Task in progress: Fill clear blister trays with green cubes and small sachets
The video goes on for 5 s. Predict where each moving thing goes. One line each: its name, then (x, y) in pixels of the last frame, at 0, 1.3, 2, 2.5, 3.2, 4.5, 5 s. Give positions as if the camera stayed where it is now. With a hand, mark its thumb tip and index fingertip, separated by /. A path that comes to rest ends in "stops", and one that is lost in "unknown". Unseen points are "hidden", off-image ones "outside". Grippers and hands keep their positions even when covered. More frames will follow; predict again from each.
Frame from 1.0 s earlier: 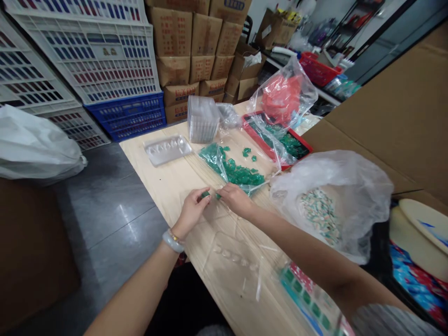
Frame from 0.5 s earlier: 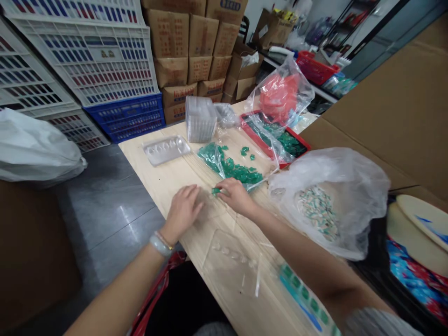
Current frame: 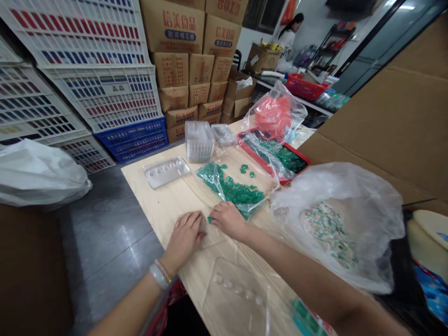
clear bag of green cubes: (234, 184) (247, 181) (240, 185) stops
green cube: hidden hidden hidden (238, 214) (219, 250) (203, 222) (205, 221)
green cube: hidden hidden hidden hidden hidden (182, 232) (197, 231)
left hand: (201, 234)/(204, 218) (224, 169)/(218, 164) (239, 178)/(236, 177) (244, 211)/(243, 211) (220, 256)/(217, 260) (187, 232)/(188, 223) (201, 236)/(202, 223)
right hand: (211, 224)/(211, 220) (248, 193)/(246, 187) (255, 180)/(254, 176) (242, 217)/(243, 211) (222, 262)/(224, 253) (201, 227)/(200, 219) (203, 234)/(202, 238)

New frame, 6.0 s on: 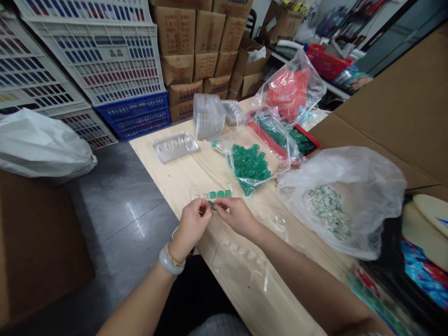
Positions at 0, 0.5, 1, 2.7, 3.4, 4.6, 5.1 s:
green cube: (211, 205) (214, 208) (215, 209) hidden (206, 195) stops
green cube: hidden hidden hidden hidden (251, 166) (223, 213) (198, 196)
left hand: (211, 208)/(212, 210) (215, 207)/(211, 212) (212, 212)/(213, 214) (242, 144)/(245, 145) (250, 171)/(250, 163) (221, 213)/(226, 215) (193, 209)/(194, 208)
right hand: (216, 207)/(212, 210) (218, 210)/(217, 215) (220, 213)/(219, 218) (248, 145)/(244, 143) (257, 167)/(254, 161) (224, 214)/(227, 217) (196, 203)/(194, 198)

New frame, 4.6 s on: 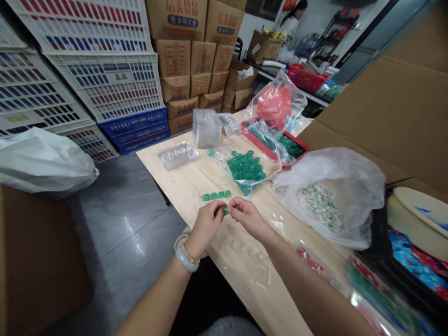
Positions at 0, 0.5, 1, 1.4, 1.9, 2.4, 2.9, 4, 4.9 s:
green cube: (225, 209) (203, 196) stops
green cube: hidden hidden (193, 213) (236, 217) (255, 233) (247, 210) stops
green cube: hidden hidden hidden hidden hidden hidden hidden (258, 175) (273, 219)
left hand: (224, 209)/(228, 211) (199, 207)/(199, 207) (188, 201)/(194, 201) (244, 217)/(244, 215) (269, 228)/(267, 240) (251, 226)/(255, 226) (248, 175)/(248, 178) (258, 175)/(257, 171) (269, 218)/(270, 215)
right hand: (227, 209)/(229, 211) (200, 202)/(199, 198) (203, 204)/(202, 195) (242, 222)/(243, 221) (272, 239)/(267, 233) (257, 212)/(250, 212) (256, 195)/(252, 187) (261, 178)/(259, 178) (276, 218)/(275, 219)

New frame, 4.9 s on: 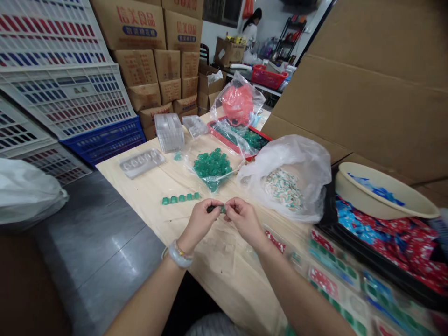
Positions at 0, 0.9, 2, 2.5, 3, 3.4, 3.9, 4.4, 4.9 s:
green cube: hidden hidden (213, 198) (227, 211) (231, 235) (237, 230) (236, 230) (234, 219) (233, 211)
left hand: (220, 209)/(223, 206) (216, 215)/(217, 210) (215, 198)/(214, 192) (230, 211)/(235, 206) (234, 235)/(231, 229) (236, 226)/(234, 221) (240, 233)/(239, 240) (226, 213)/(227, 211) (206, 171)/(209, 169)
right hand: (224, 208)/(226, 209) (225, 208)/(224, 206) (220, 178)/(215, 178) (232, 212)/(224, 208) (235, 240)/(231, 237) (240, 235)/(236, 229) (238, 235)/(239, 233) (234, 212)/(231, 216) (231, 203)/(230, 195)

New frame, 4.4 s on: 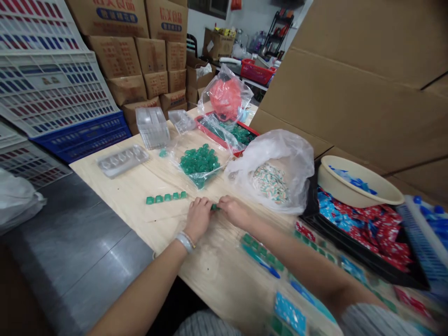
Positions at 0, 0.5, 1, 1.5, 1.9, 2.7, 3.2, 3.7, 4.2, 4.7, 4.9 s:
green cube: hidden hidden (191, 153) (215, 170) (229, 206) stops
green cube: hidden hidden hidden hidden hidden hidden (208, 146) (220, 176) (234, 202) (236, 215) (247, 216)
handful of green cubes: hidden hidden hidden hidden hidden (195, 145) (201, 159) (209, 179) (222, 208) (221, 222) (218, 217)
left hand: (213, 209)/(214, 207) (191, 168)/(194, 166) (189, 154)/(190, 157) (216, 166)/(216, 169) (225, 181)/(221, 188) (197, 145)/(197, 146) (205, 143)/(203, 146) (222, 177)/(219, 180) (225, 199)/(228, 201) (234, 208)/(234, 214) (224, 204)/(222, 211)
right hand: (221, 208)/(218, 212) (217, 199)/(216, 191) (195, 155)/(189, 150) (216, 172)/(210, 168) (233, 208)/(230, 208) (210, 143)/(207, 142) (209, 150)/(206, 145) (222, 179)/(222, 173) (238, 201)/(236, 197) (239, 218)/(236, 212) (258, 214)/(254, 213)

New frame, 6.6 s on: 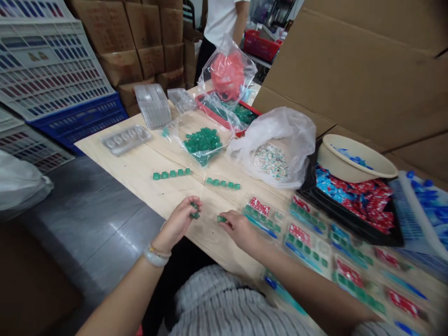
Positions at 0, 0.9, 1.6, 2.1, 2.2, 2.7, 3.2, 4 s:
handful of green cubes: (195, 211) (213, 226) (208, 223) (205, 233) (204, 236) (200, 247) (203, 241) (199, 237)
green cube: (221, 218) (222, 211) (220, 220) (217, 227) (215, 224) (210, 230) (216, 224) (214, 219)
left hand: (200, 208)/(201, 202) (225, 213)/(227, 212) (225, 226)/(223, 217) (221, 231)/(220, 220) (217, 225)/(217, 223) (212, 227)/(213, 234) (213, 222)/(214, 226) (212, 218)/(212, 223)
right hand: (220, 221)/(217, 218) (227, 215)/(219, 209) (224, 227)/(223, 226) (218, 234)/(224, 230) (217, 230)/(223, 227) (214, 234)/(212, 224) (216, 228)/(208, 219) (211, 224)/(210, 220)

